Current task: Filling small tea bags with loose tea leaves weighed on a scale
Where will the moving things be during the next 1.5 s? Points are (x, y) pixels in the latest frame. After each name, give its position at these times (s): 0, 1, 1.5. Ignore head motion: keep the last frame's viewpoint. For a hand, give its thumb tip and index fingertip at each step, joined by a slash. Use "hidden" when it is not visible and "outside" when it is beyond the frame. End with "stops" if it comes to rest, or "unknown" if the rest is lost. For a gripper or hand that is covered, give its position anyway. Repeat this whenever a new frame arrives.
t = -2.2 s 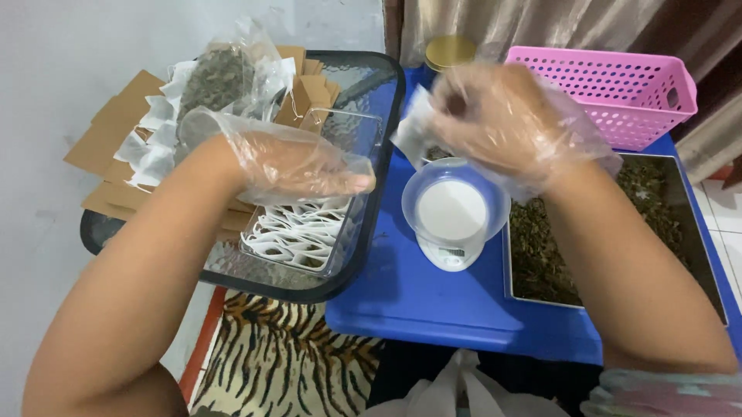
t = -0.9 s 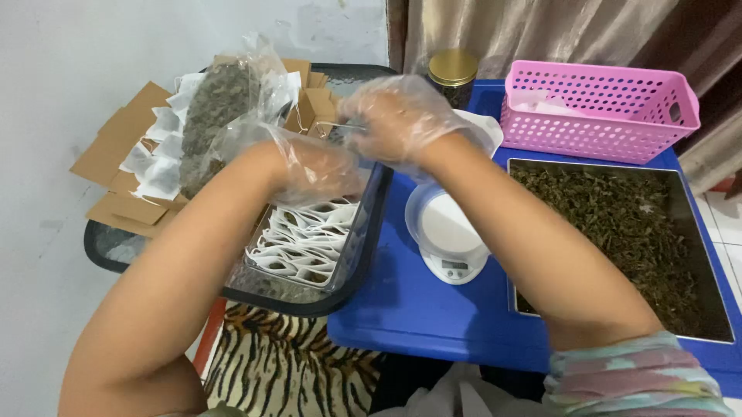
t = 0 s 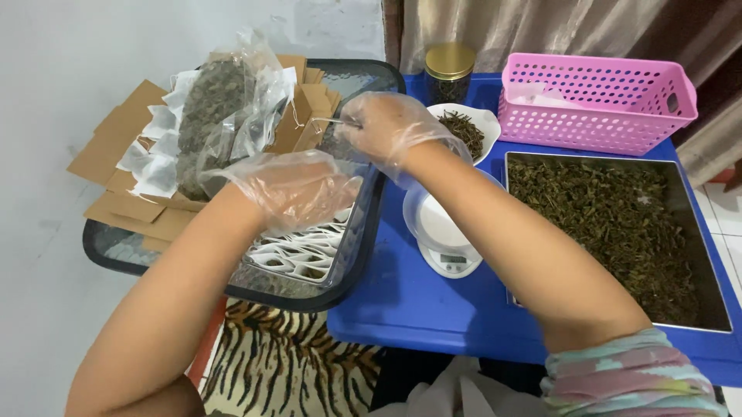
left hand: (347, 138)/(387, 179) (467, 346)/(465, 312) (559, 321)/(559, 321)
right hand: (345, 131)/(349, 131) (428, 240)/(413, 217) (623, 319)/(640, 316)

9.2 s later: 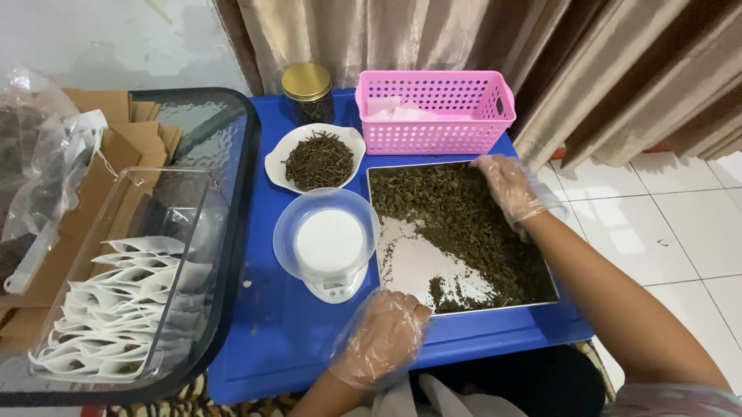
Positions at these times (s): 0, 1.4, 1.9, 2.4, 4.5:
left hand: (417, 321)/(416, 326) (413, 320)/(416, 326) (397, 312)/(396, 316) (416, 322)/(418, 328) (420, 322)/(418, 324)
right hand: (497, 155)/(478, 158) (421, 287)/(406, 253) (431, 233)/(416, 244) (449, 160)/(462, 187) (420, 267)/(434, 275)

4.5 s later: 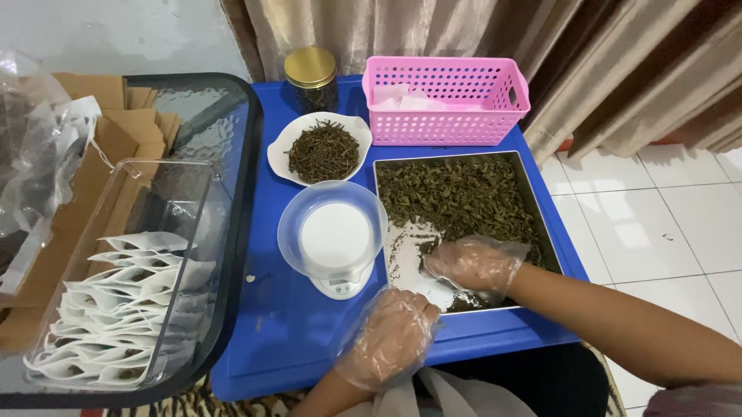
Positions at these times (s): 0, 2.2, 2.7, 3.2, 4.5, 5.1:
left hand: (429, 320)/(427, 322) (431, 321)/(430, 327) (415, 311)/(409, 321) (468, 326)/(458, 318) (474, 272)/(461, 271) (462, 317)/(460, 314)
right hand: (429, 262)/(441, 271) (412, 234)/(424, 238) (495, 167)/(488, 167) (442, 295)/(419, 247) (458, 206)/(456, 214) (437, 124)/(443, 141)

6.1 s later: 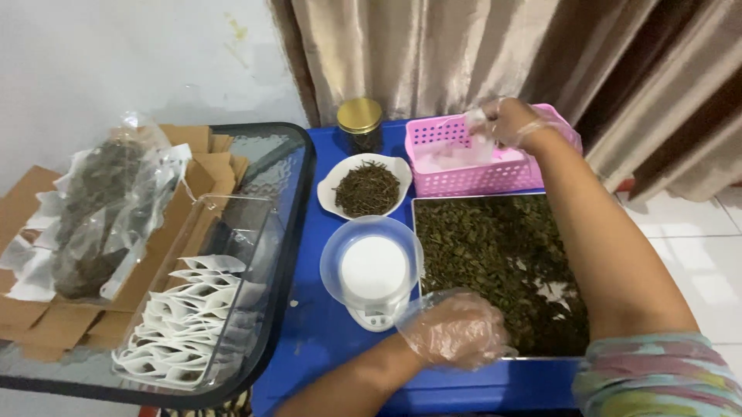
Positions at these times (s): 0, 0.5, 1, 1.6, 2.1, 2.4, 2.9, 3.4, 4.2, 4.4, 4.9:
empty white tea bag: (479, 125) (539, 118) (509, 167) (484, 260) (478, 267) (483, 270) (418, 261) (404, 266) (397, 256) (399, 249) (480, 224)
left hand: (500, 349)/(492, 345) (478, 324)/(485, 323) (509, 306)/(508, 276) (485, 273)/(482, 275) (480, 280)/(472, 281) (483, 282)/(479, 282) (416, 276)/(410, 283) (397, 285)/(389, 278) (384, 283)/(379, 275) (385, 278)/(378, 263) (453, 251)/(454, 253)
right hand: (471, 132)/(474, 124) (528, 126)/(523, 117) (516, 152)/(495, 156) (524, 252)/(504, 214) (519, 202)/(514, 194) (512, 211)/(505, 203) (510, 218)/(503, 210) (554, 225)/(542, 191) (558, 217)/(545, 195) (556, 214)/(546, 195) (547, 208)/(542, 195)

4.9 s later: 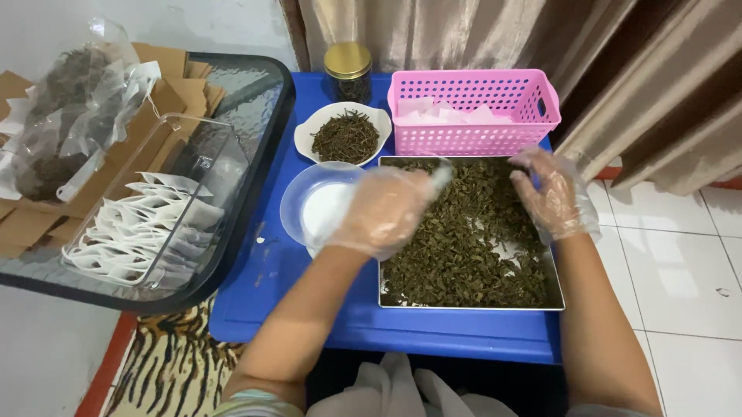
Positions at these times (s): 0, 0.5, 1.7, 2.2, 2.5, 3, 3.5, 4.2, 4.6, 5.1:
empty white tea bag: (439, 177) (475, 202) (470, 191) (470, 188) (471, 187) (473, 190) (463, 188) (456, 192) (462, 194) (458, 210)
left hand: (409, 202)/(411, 204) (463, 205)/(451, 211) (478, 215)/(468, 210) (476, 216)/(471, 210) (466, 219)/(458, 217) (464, 208)/(442, 216) (455, 204)/(443, 212) (459, 208)/(452, 210) (464, 209)/(450, 215) (463, 215)/(460, 204)
right hand: (512, 172)/(509, 158) (482, 199)/(485, 189) (471, 214)/(473, 209) (471, 210)/(475, 210) (471, 208)/(474, 211) (475, 204)/(480, 203) (473, 204)/(463, 192) (474, 210)/(468, 200) (466, 218)/(463, 206) (471, 218)/(461, 192)

